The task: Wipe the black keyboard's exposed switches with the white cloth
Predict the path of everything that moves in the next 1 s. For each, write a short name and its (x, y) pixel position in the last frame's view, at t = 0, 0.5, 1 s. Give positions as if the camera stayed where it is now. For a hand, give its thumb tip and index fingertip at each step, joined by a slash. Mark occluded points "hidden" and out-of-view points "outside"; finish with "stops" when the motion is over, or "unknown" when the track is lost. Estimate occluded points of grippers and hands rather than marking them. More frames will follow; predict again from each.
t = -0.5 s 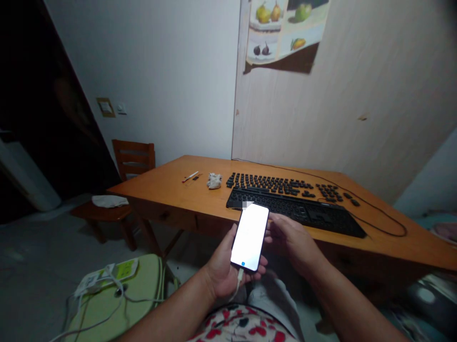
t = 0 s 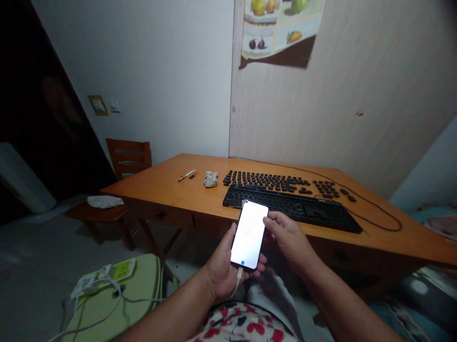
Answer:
left hand: (235, 226)/(263, 243) (236, 225)/(264, 241) (235, 219)/(259, 231)
right hand: (262, 217)/(260, 219) (265, 216)/(259, 220) (255, 240)/(250, 231)

